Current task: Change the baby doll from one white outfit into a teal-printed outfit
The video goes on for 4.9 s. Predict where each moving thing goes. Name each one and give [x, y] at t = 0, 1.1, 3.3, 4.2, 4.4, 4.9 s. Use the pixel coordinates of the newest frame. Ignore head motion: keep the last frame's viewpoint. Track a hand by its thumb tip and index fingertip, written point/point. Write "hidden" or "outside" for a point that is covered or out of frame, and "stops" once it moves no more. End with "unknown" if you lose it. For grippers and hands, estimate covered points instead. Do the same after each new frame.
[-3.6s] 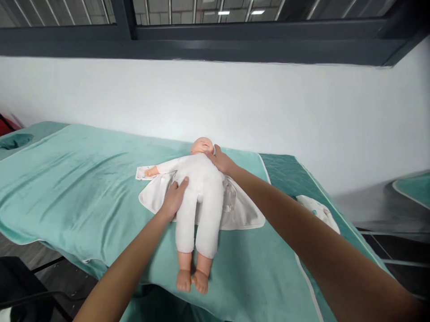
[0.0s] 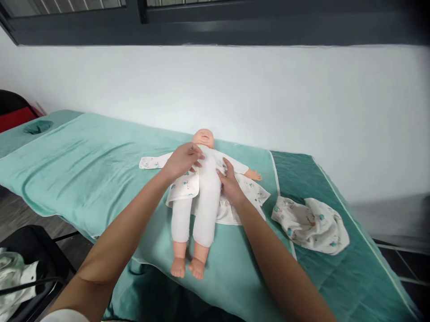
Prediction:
baby doll with white cloth body: [205, 177] [195, 163] [196, 190] stops
teal-printed baby jacket: [185, 183] [184, 165] [223, 178] [206, 171] [198, 172] [199, 174]
left hand: [203, 157]/[204, 158] [237, 173]/[243, 166] [222, 158]/[221, 157] [187, 157]/[193, 155] [167, 185]/[172, 180] [171, 202]/[173, 200]
right hand: [218, 169]/[225, 157] [228, 185]/[218, 180] [229, 181]/[226, 162] [222, 182]/[217, 186] [217, 191]/[210, 187] [218, 206]/[225, 195]

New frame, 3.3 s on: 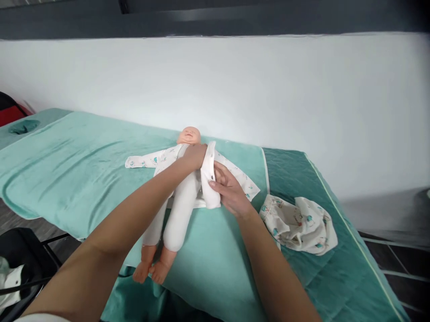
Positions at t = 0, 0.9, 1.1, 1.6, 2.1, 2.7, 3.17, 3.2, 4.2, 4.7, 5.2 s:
baby doll with white cloth body: [183, 190] [181, 192] [181, 192] [181, 192] [181, 192] [181, 192] [181, 192] [181, 192] [187, 182] [190, 176] [185, 174]
teal-printed baby jacket: [209, 177] [191, 170] [181, 171] [183, 174] [186, 177] [181, 176] [179, 177] [179, 177] [191, 168] [196, 163] [193, 162]
left hand: [208, 157]/[208, 156] [170, 157]/[177, 155] [151, 186]/[156, 181] [156, 203]/[157, 201] [151, 209]/[150, 213] [151, 210]/[156, 206] [142, 200]/[146, 198] [142, 199]/[147, 196] [174, 161]/[179, 159] [157, 148]/[163, 149] [137, 154]/[134, 149]
right hand: [209, 181]/[208, 162] [205, 183]/[201, 186] [198, 192]/[191, 188] [202, 207]/[210, 195] [212, 208]/[216, 198] [203, 199]/[192, 179] [194, 207]/[181, 192] [193, 208]/[181, 193] [212, 163]/[204, 162] [241, 156]/[234, 156] [243, 168]/[258, 163]

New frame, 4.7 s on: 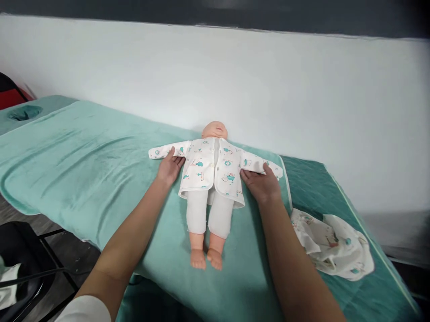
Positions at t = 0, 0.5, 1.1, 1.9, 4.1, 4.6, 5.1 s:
baby doll with white cloth body: [212, 182] [221, 191] stops
teal-printed baby jacket: [214, 167] [213, 166] [214, 168] [197, 162] [180, 182] stops
teal-printed baby pants: [334, 244] [334, 244] [334, 244] [334, 244] [334, 244] [346, 249] outside
left hand: [173, 148]/[179, 148] [151, 152]/[148, 147] [184, 192]/[192, 183] [180, 178]/[179, 183] [162, 182]/[160, 192] [173, 200]/[168, 213] [204, 256]/[200, 213]
right hand: [264, 163]/[255, 162] [269, 177]/[284, 172] [235, 197]/[234, 195] [238, 196]/[244, 187] [348, 268]/[354, 230] [294, 239]/[287, 228] [230, 253]/[234, 231]

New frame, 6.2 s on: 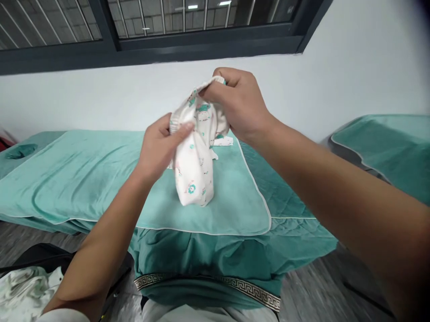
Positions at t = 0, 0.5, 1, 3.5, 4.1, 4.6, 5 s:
teal-printed baby pants: [195, 148] [179, 165] [178, 171] [185, 177] [191, 173] [193, 176] [200, 193]
left hand: [195, 123]/[186, 129] [178, 121]/[172, 129] [190, 145]/[183, 140] [191, 157]/[192, 156] [195, 171]/[196, 164] [202, 169]/[203, 168] [202, 181]/[206, 182]
right hand: [201, 89]/[223, 98] [193, 138]/[199, 131] [188, 117]/[200, 132] [198, 166]/[192, 123] [197, 152]/[192, 145] [201, 152]/[196, 153] [205, 187]/[203, 185]

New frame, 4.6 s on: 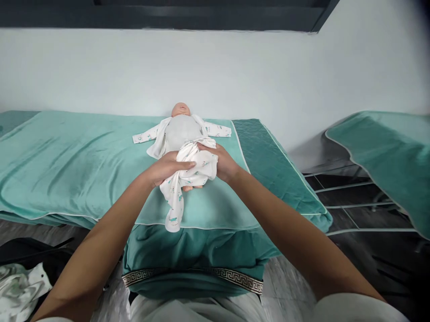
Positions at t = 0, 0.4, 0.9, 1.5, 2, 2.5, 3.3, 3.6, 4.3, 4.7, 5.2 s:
teal-printed baby pants: [188, 172] [194, 189] [195, 186] [191, 164] [182, 166] [182, 164] [181, 166] [184, 163] [183, 162] [190, 165] [197, 180]
left hand: [198, 165]/[200, 163] [197, 176]/[201, 177] [203, 177]/[206, 174] [187, 149]/[191, 144] [178, 153]/[179, 152] [179, 156]/[176, 156] [174, 150]/[171, 152] [175, 153]/[176, 154] [176, 154]/[175, 154] [187, 161]/[184, 162] [197, 184]/[194, 192]
right hand: [198, 144]/[192, 145] [199, 182]/[197, 180] [205, 177]/[207, 175] [206, 153]/[206, 151] [187, 155]/[186, 148] [183, 147]/[188, 148] [182, 162]/[178, 155] [180, 148]/[180, 148] [181, 156]/[179, 156] [185, 156]/[186, 153] [190, 165]/[190, 165]

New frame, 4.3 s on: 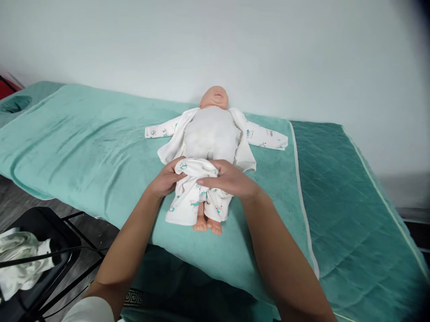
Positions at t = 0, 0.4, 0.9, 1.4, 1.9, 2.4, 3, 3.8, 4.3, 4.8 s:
teal-printed baby pants: [197, 188] [208, 198] [213, 223] [198, 225] [198, 212] [198, 184] [209, 183] [207, 185] [206, 182] [205, 175]
left hand: [189, 174]/[189, 168] [202, 195]/[199, 190] [211, 238]/[204, 243] [180, 229]/[183, 227] [174, 192]/[172, 193] [180, 158]/[182, 158] [180, 160]/[185, 156] [189, 164]/[191, 157] [204, 151]/[199, 153] [196, 131]/[193, 138]
right hand: [195, 182]/[193, 176] [202, 180]/[205, 175] [208, 191]/[207, 192] [201, 203]/[207, 202] [195, 200]/[197, 197] [202, 173]/[201, 177] [227, 155]/[228, 163] [216, 157]/[213, 157] [217, 143]/[220, 154] [217, 147]/[221, 154]

